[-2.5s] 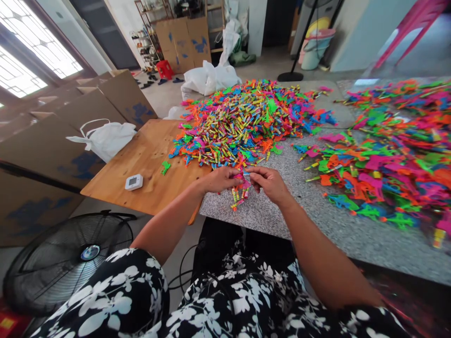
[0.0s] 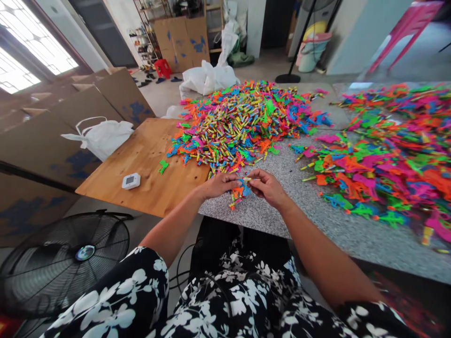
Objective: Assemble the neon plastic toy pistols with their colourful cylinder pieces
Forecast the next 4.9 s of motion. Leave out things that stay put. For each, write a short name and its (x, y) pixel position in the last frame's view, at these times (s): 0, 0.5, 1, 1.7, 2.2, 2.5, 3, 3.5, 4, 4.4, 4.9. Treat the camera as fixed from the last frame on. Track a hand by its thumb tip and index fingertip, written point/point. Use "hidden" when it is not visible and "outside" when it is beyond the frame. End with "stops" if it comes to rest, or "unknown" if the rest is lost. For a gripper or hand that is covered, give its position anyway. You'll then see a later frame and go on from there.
blue toy pistol: (245, 188) (246, 193) (265, 193) hidden hidden hidden hidden hidden hidden hidden hidden
yellow cylinder piece: (248, 179) (250, 184) (267, 186) hidden hidden hidden hidden hidden hidden hidden hidden
blue cylinder piece: hidden hidden hidden (251, 180) (262, 173) (255, 171) (252, 174) (254, 176) (255, 177) stops
left hand: (244, 185)/(240, 191) (245, 186)/(240, 191) (251, 185)/(248, 190) (247, 162)/(241, 156) (241, 168)/(238, 170) (242, 175)/(238, 175) (244, 170)/(240, 171) (247, 172)/(243, 172) (243, 174)/(244, 174) (243, 174)/(243, 175) (250, 176)/(245, 177)
right hand: (249, 181)/(248, 179) (251, 189)/(249, 184) (269, 187)/(268, 184) (249, 181)/(250, 180) (259, 174)/(261, 176) (252, 171)/(254, 172) (251, 176)/(252, 177) (253, 178)/(252, 178) (255, 179)/(252, 177) (255, 180)/(252, 178) (258, 181)/(256, 179)

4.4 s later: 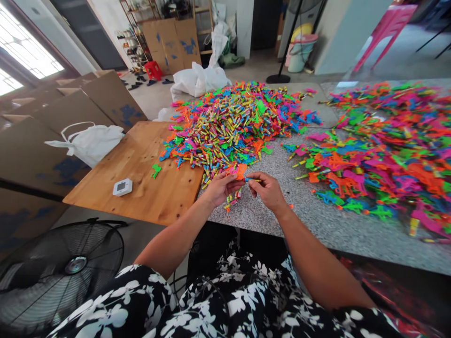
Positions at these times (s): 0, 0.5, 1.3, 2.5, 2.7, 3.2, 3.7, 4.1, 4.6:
left hand: (237, 175)/(237, 176) (243, 177)/(239, 178) (248, 169)/(253, 156) (243, 169)/(236, 170) (245, 170)/(237, 171) (251, 176)/(245, 177) (238, 168)/(233, 162) (234, 161)/(227, 162) (245, 167)/(235, 167)
right hand: (248, 181)/(246, 179) (252, 182)/(250, 179) (265, 164)/(263, 160) (247, 177)/(247, 178) (248, 178)/(247, 180) (249, 185)/(249, 187) (262, 162)/(262, 161) (249, 175)/(249, 177) (254, 170)/(256, 169)

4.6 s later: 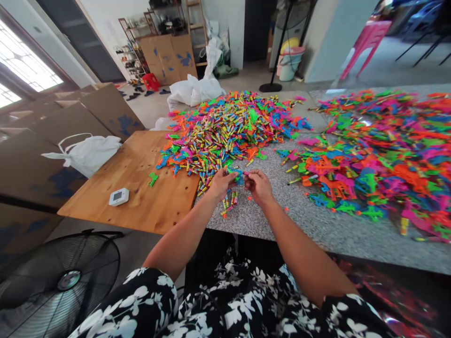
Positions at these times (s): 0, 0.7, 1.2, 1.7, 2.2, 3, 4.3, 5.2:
green toy pistol: (236, 176) (236, 177) (238, 181) (268, 160) hidden hidden hidden hidden
pink cylinder piece: (247, 176) (248, 175) (249, 181) (280, 166) hidden hidden hidden hidden
green toy pistol: hidden hidden hidden hidden (227, 166) (236, 166) (238, 182) (243, 193)
left hand: (240, 173)/(231, 173) (241, 173)/(233, 173) (242, 175)/(232, 176) (238, 173)/(236, 174) (227, 178)/(224, 171) (236, 176)/(232, 165) (239, 180)/(239, 175) (246, 189)/(242, 189)
right hand: (249, 175)/(250, 174) (248, 177)/(250, 175) (246, 185)/(250, 183) (281, 167)/(285, 166) (231, 185)/(230, 184) (246, 182)/(248, 184) (244, 180)/(247, 181) (251, 192)/(248, 189)

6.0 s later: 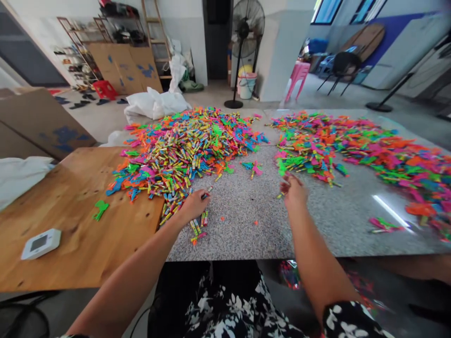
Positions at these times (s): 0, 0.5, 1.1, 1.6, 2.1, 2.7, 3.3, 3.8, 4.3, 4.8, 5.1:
blue toy pistol: (248, 166) (252, 165) (263, 167) (272, 169) stops
pink toy pistol: (256, 169) (263, 167) (277, 161) (288, 178) stops
green toy pistol: (228, 170) (228, 170) (228, 170) (214, 189) (211, 198) hidden hidden hidden hidden hidden hidden
yellow cylinder piece: hidden hidden hidden hidden hidden (211, 184) (198, 198) (201, 202) (206, 197) (206, 198) (206, 201)
left hand: (209, 198)/(209, 201) (203, 202)/(205, 202) (213, 189)/(215, 184) (210, 198)/(213, 193) (208, 199)/(209, 188) (188, 202)/(186, 206) (190, 198)/(185, 197) (194, 200)/(188, 198) (196, 198)/(191, 196) stops
right hand: (287, 175)/(284, 174) (259, 171)/(263, 168) (260, 165)/(260, 162) (220, 194)/(214, 188) (212, 193)/(213, 191) (206, 190)/(207, 193) (197, 201)/(199, 199) (201, 204)/(201, 203) (208, 200)/(205, 197) (209, 200)/(206, 196) (207, 205)/(206, 202)

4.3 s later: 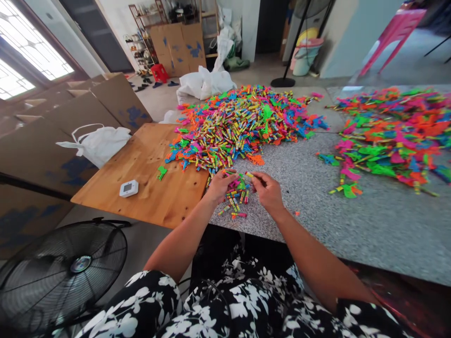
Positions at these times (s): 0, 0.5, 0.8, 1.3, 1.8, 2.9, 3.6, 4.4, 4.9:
pink toy pistol: (233, 184) (234, 184) (235, 185) (312, 157) hidden hidden hidden hidden hidden
yellow cylinder piece: (249, 176) (250, 176) (249, 179) (322, 169) hidden hidden hidden hidden hidden
orange toy pistol: (256, 160) (256, 160) (256, 160) (258, 159) (246, 155) (232, 170) (244, 175) (343, 163) (343, 163)
blue cylinder piece: hidden hidden hidden hidden (248, 185) (245, 177) (254, 177) hidden hidden
left hand: (241, 174)/(235, 172) (241, 176)/(236, 172) (243, 176)/(238, 172) (255, 163)/(257, 159) (248, 163)/(246, 160) (240, 175)/(235, 183) (247, 179)/(244, 183) (242, 161)/(242, 152) (249, 166)/(249, 162)
right hand: (252, 178)/(248, 175) (252, 178)/(249, 175) (251, 182)/(249, 180) (322, 168)/(316, 170) (252, 190)/(248, 188) (249, 179)/(247, 177) (257, 174)/(256, 175) (246, 177)/(242, 175) (273, 188)/(269, 186)

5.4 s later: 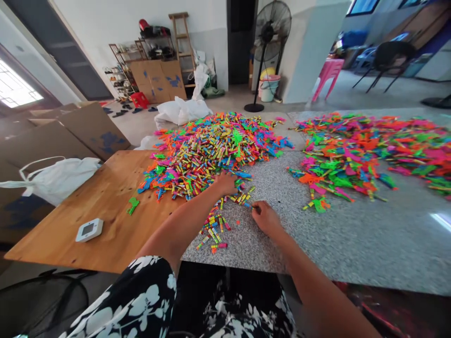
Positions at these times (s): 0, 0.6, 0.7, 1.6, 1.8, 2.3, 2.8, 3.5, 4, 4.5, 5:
pink toy pistol: hidden (215, 185) (220, 190) (221, 192) (221, 191) (302, 178) hidden hidden hidden hidden hidden
blue cylinder piece: (249, 205) (252, 201) (249, 198) (242, 204) (240, 205) (297, 194) hidden hidden hidden hidden hidden
yellow cylinder piece: hidden hidden hidden hidden hidden hidden hidden (246, 194) (248, 201) (252, 206) (248, 206)
left hand: (237, 191)/(237, 179) (225, 179)/(223, 187) (226, 183)/(226, 191) (236, 201)/(234, 203) (237, 200)/(234, 204) (246, 180)/(247, 178) (247, 176)/(248, 168) (242, 197)/(241, 191) (243, 191)/(236, 190) (247, 191)/(240, 189) (243, 191)/(238, 191)
right hand: (255, 210)/(251, 207) (250, 204)/(250, 207) (248, 201)/(248, 205) (244, 206)/(242, 207) (240, 209)/(239, 207) (301, 189)/(299, 190) (251, 195)/(249, 195) (248, 198)/(250, 194) (251, 203)/(249, 200) (254, 203)/(252, 201) (250, 206)/(248, 207)

